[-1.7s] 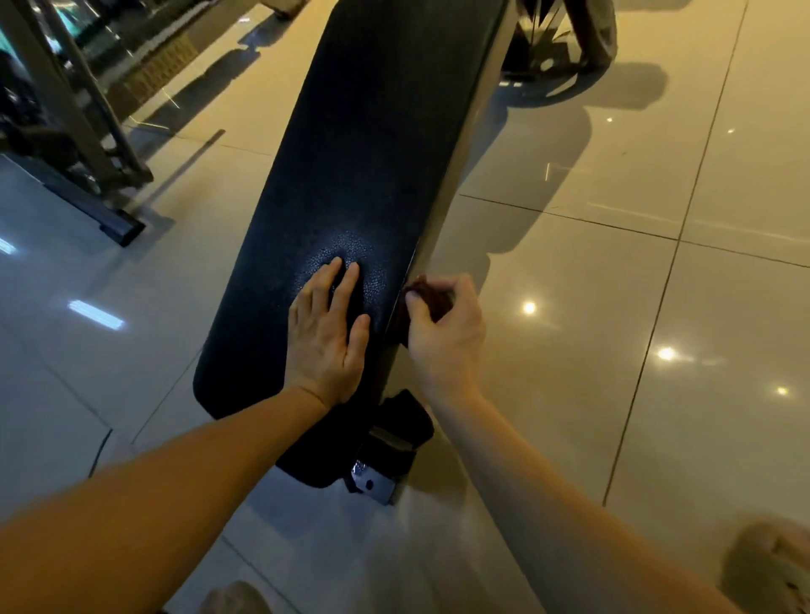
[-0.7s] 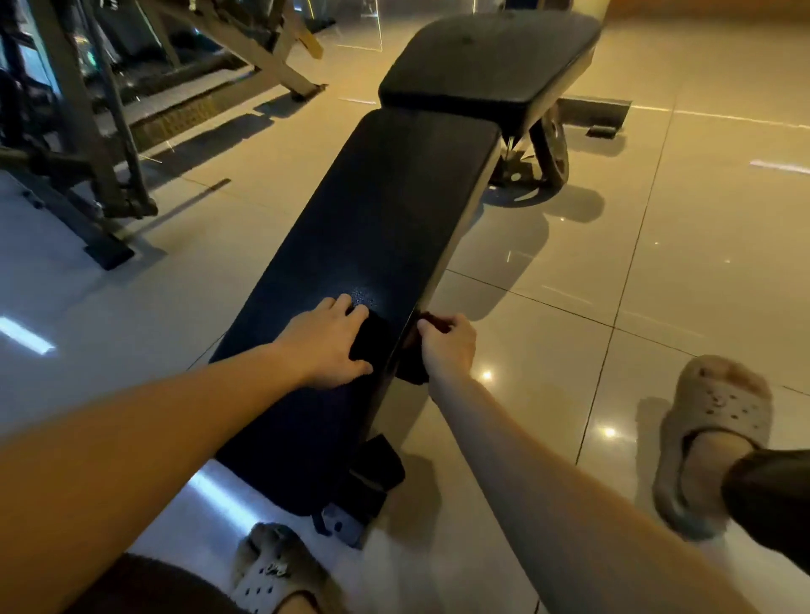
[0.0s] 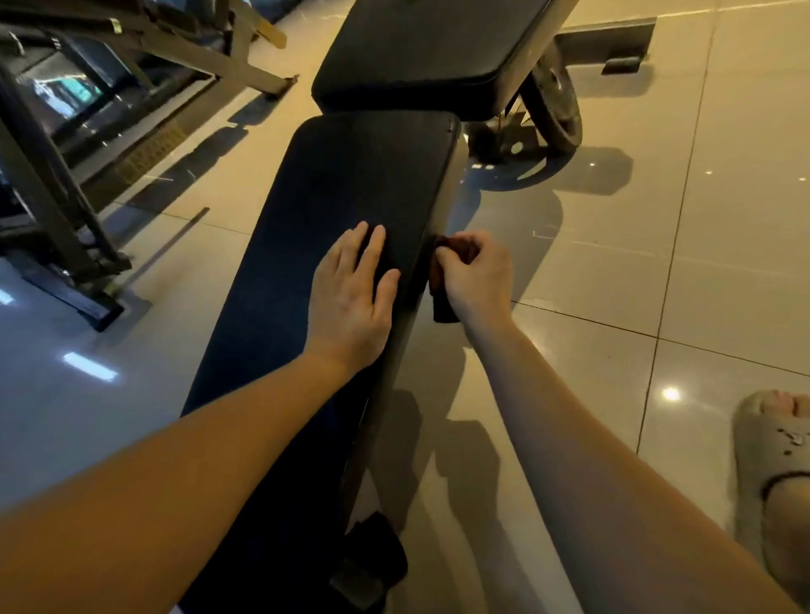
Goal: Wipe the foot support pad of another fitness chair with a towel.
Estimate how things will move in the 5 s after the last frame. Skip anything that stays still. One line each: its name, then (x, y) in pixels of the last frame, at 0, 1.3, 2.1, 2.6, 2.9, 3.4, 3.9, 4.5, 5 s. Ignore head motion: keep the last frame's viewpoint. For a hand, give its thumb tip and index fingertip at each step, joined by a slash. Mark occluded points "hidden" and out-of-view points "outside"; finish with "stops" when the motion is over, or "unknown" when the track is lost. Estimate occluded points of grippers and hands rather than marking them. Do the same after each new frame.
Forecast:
dark reddish-brown towel: (445, 268) (450, 233) (451, 243) (456, 233) (442, 283) (456, 239) (452, 246) (452, 256) (455, 223)
right hand: (442, 247)/(444, 243) (438, 236)/(436, 227) (439, 233)/(438, 226) (445, 228)/(442, 224) (427, 276)/(425, 272) (446, 234)/(444, 230) (441, 238)/(439, 234) (437, 247)/(448, 235) (448, 210)/(450, 200)

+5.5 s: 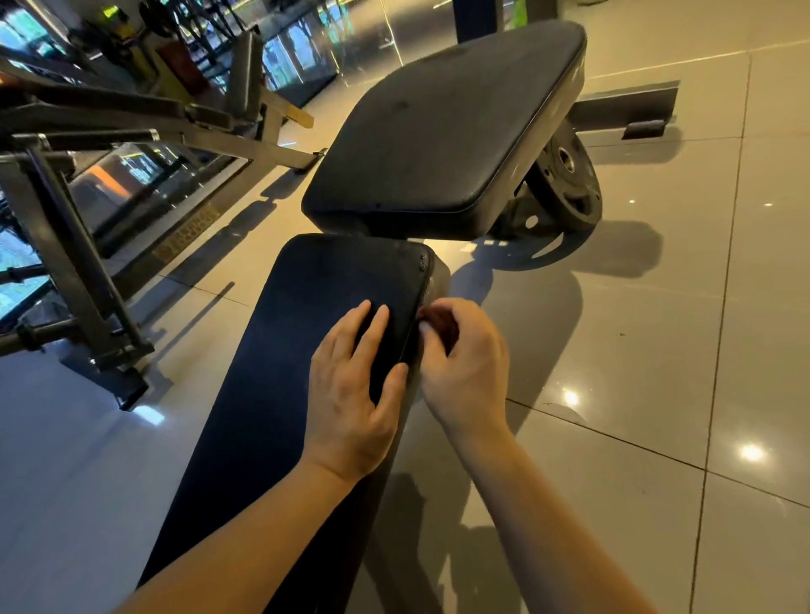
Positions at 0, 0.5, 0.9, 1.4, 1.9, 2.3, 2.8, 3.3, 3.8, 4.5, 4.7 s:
dark reddish-brown towel: (439, 327) (454, 272) (455, 276) (458, 271) (439, 277) (497, 234) (476, 302) (422, 359) (424, 390) (421, 430) (384, 510)
left hand: (399, 358)/(381, 310) (397, 358)/(383, 307) (396, 359)/(382, 309) (396, 357)/(383, 306) (397, 359)/(384, 307) (395, 358)/(384, 309) (372, 357)/(373, 308) (372, 356)/(374, 308) (383, 355)/(374, 310) (379, 359)/(375, 308) (380, 361)/(370, 309)
right hand: (424, 320)/(423, 309) (439, 271)/(439, 266) (437, 271)/(437, 268) (441, 265)/(440, 261) (419, 274)/(431, 259) (475, 226)/(497, 209) (489, 268)/(508, 255) (418, 325)/(427, 315) (423, 354)/(433, 351) (402, 428)/(414, 425) (381, 484)/(394, 473)

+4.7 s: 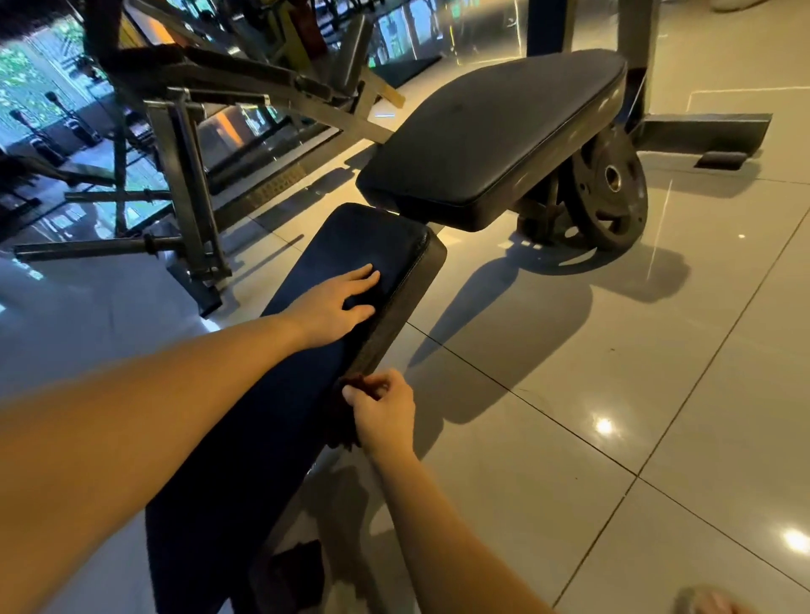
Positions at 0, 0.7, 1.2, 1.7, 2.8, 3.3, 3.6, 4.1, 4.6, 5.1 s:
dark reddish-brown towel: (347, 405) (387, 361) (468, 280) (524, 210) (516, 195) (512, 193) (538, 178) (504, 204) (537, 176) (518, 197)
left hand: (372, 307)/(377, 269) (377, 306)/(381, 270) (445, 229)/(419, 240) (485, 198)/(474, 174) (484, 196)/(472, 167) (480, 199)/(470, 168) (479, 199)/(470, 170) stops
right hand: (349, 388)/(360, 384) (400, 332)/(403, 332) (477, 243)/(484, 240) (535, 170)/(531, 171) (517, 176)/(516, 174) (508, 184)/(509, 177) (537, 170)/(537, 164) (499, 200)/(499, 191) (532, 173)/(533, 166) (511, 194)/(512, 187)

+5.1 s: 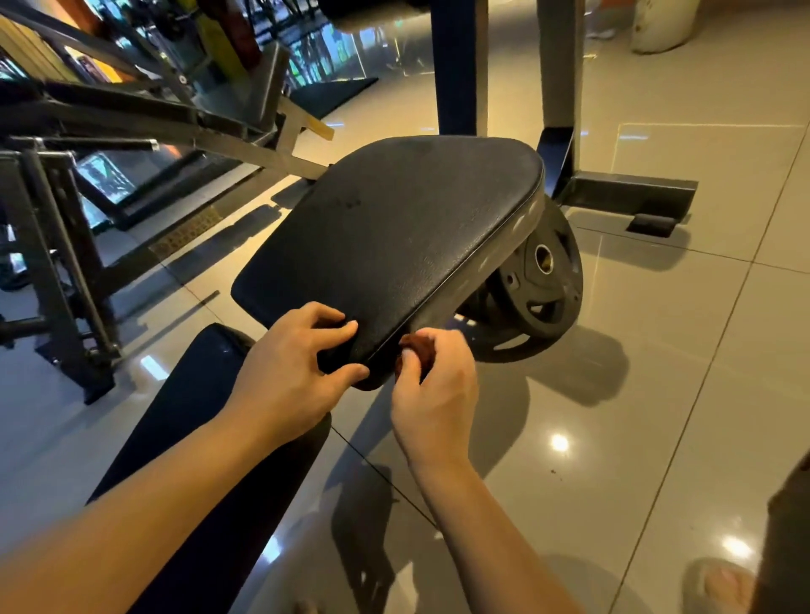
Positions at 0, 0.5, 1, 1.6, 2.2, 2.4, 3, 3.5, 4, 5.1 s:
dark reddish-brown towel: (415, 352) (405, 362) (433, 323) (478, 286) (473, 300) (427, 351) (451, 316) (445, 326) (473, 291) (478, 290)
left hand: (365, 365)/(356, 316) (367, 360)/(358, 311) (371, 357)/(359, 307) (376, 347)/(359, 301) (390, 345)/(372, 290) (389, 343)/(371, 295) (389, 345)/(372, 298) (391, 346)/(372, 303) (419, 315)/(404, 264) (427, 309)/(412, 267)
right hand: (407, 347)/(408, 337) (394, 357)/(396, 346) (423, 317)/(424, 307) (477, 265)/(479, 259) (473, 278)/(479, 274) (414, 331)/(417, 322) (445, 295)/(448, 290) (445, 292)/(448, 287) (472, 263)/(474, 259) (490, 252)/(492, 251)

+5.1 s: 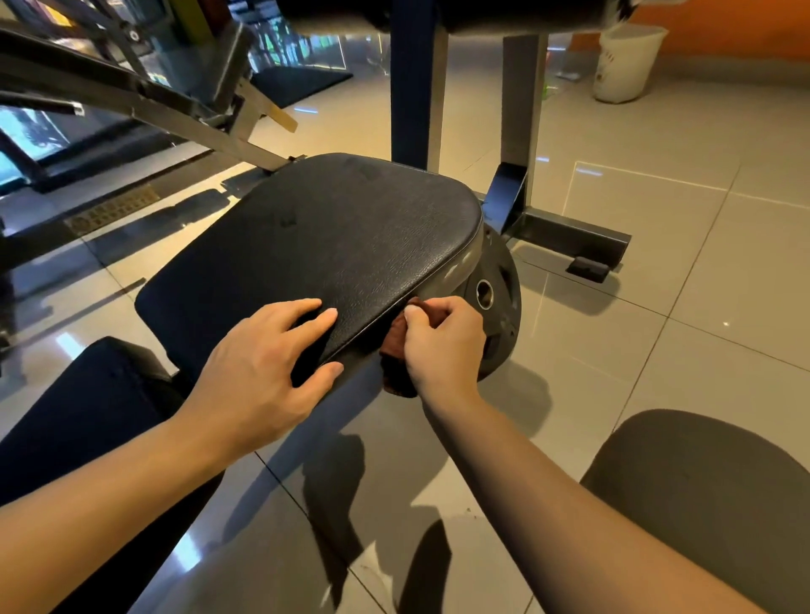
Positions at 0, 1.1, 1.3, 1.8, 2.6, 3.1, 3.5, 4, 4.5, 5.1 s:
dark reddish-brown towel: (401, 339) (422, 322) (434, 317) (418, 319) (448, 293) (469, 279) (460, 284) (463, 279) (456, 288) (465, 279)
left hand: (338, 363)/(333, 309) (339, 364)/(333, 312) (341, 361)/(333, 313) (340, 365)/(331, 312) (341, 360)/(332, 310) (349, 352)/(334, 304) (399, 312)/(383, 262) stops
right hand: (417, 301)/(420, 300) (439, 290)/(443, 287) (456, 283)/(455, 281) (441, 286)/(440, 286) (458, 261)/(458, 262) (481, 247)/(480, 245) (473, 253)/(469, 253) (480, 246)/(477, 244) (470, 258)/(471, 254) (480, 247)/(478, 246)

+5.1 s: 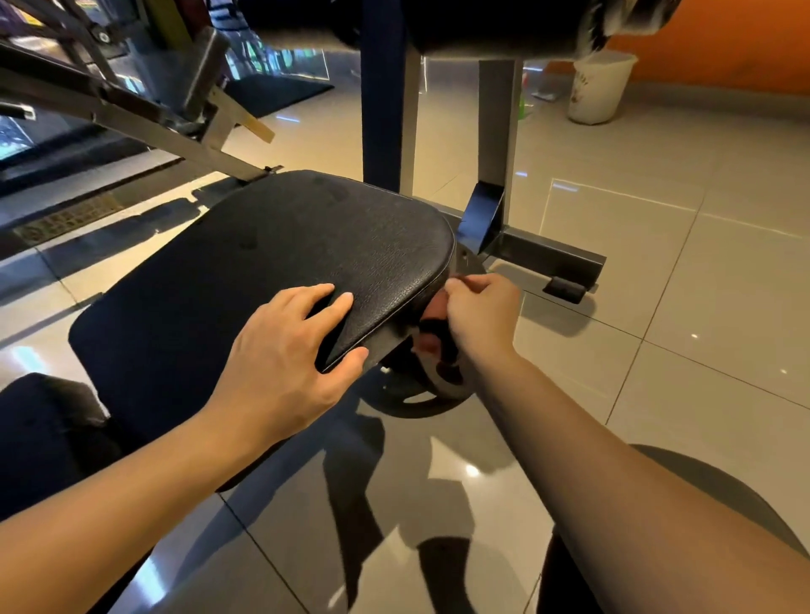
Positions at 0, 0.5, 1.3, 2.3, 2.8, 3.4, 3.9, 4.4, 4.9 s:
dark reddish-brown towel: (437, 311) (395, 345) (429, 319) (431, 316) (498, 302) (440, 299) (477, 300) (356, 390) (425, 309)
left hand: (363, 349)/(345, 295) (361, 349)/(345, 295) (363, 350)/(344, 294) (362, 350)/(344, 297) (361, 349)/(344, 295) (360, 349)/(345, 295) (360, 346)/(346, 294) (317, 312)/(341, 296) (253, 384)/(252, 346)
right hand: (452, 278)/(450, 277) (412, 310)/(415, 306) (448, 283)/(447, 283) (455, 280)/(455, 280) (536, 288)/(514, 282) (441, 300)/(448, 285) (485, 283)/(483, 274) (363, 356)/(369, 341) (417, 305)/(423, 298)

